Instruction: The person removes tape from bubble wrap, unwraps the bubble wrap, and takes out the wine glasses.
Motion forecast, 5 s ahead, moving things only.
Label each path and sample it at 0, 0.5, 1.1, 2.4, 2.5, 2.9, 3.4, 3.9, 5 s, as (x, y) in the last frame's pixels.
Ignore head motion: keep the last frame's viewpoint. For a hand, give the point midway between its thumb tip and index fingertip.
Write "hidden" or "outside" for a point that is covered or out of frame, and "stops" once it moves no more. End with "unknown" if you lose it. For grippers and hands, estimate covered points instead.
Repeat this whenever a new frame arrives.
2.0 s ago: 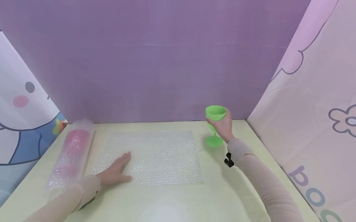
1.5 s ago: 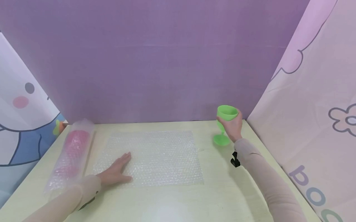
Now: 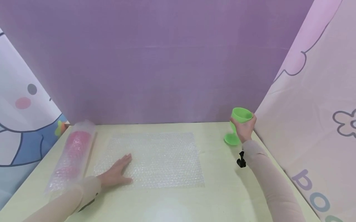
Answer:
clear bubble wrap sheet: (151, 159) (151, 159) (151, 159) (151, 159) (151, 159) (151, 159) (151, 160) (158, 156) (166, 145)
right hand: (240, 115) (241, 116) (241, 117) (237, 132) (236, 135) (204, 148) (177, 176) (186, 178) (193, 160)

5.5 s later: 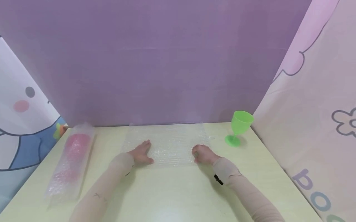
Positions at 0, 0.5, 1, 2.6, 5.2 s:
left hand: (150, 152) (151, 152) (146, 160) unknown
right hand: (192, 158) (192, 158) (192, 157) (188, 160) (179, 164)

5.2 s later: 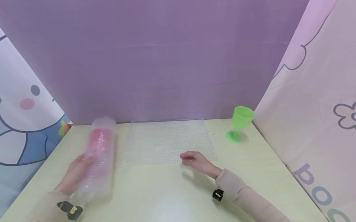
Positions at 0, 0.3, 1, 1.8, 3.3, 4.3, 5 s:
clear bubble wrap sheet: hidden (117, 158) (150, 163) (166, 162) (169, 163) stops
red plastic wine glass: hidden (118, 150) (151, 153) (166, 153) (169, 154) stops
right hand: (180, 159) (175, 157) (158, 157) (172, 157) (175, 158) (167, 151) (169, 151)

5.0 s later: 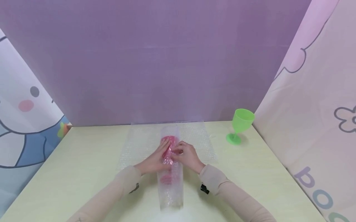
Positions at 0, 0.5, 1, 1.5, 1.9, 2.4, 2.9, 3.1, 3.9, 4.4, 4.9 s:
clear bubble wrap sheet: (170, 166) (170, 166) (170, 166) (171, 166) (171, 166) (171, 166) (171, 166) (172, 166) (178, 166) stops
right hand: (169, 154) (171, 154) (172, 154) (172, 153) (172, 152) (173, 152) (174, 151) (177, 151) (193, 155) (193, 147) (184, 162)

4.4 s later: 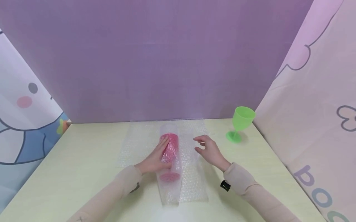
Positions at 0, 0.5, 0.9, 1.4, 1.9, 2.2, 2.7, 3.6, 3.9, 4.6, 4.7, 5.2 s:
clear bubble wrap sheet: (178, 164) (178, 164) (178, 164) (177, 164) (176, 164) (175, 165) (174, 165) (176, 164) (175, 165) (171, 165) (171, 165) (167, 165)
red plastic wine glass: (170, 154) (170, 154) (170, 154) (169, 153) (167, 154) (164, 154) (161, 154) (165, 154) (164, 154) (156, 155) stops
left hand: (170, 151) (170, 151) (170, 151) (168, 151) (165, 151) (159, 151) (155, 152) (169, 180) (166, 182) (149, 175) (146, 176) (134, 177)
right hand: (193, 145) (184, 160) stops

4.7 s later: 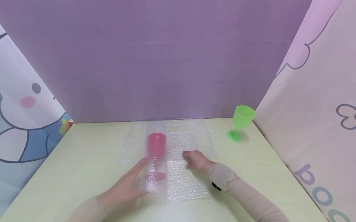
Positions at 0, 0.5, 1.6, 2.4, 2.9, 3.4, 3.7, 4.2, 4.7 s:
clear bubble wrap sheet: (171, 163) (167, 164) (161, 165) (158, 166) stops
left hand: (147, 174) (135, 176) (114, 177) (102, 182) (119, 171) (132, 166) stops

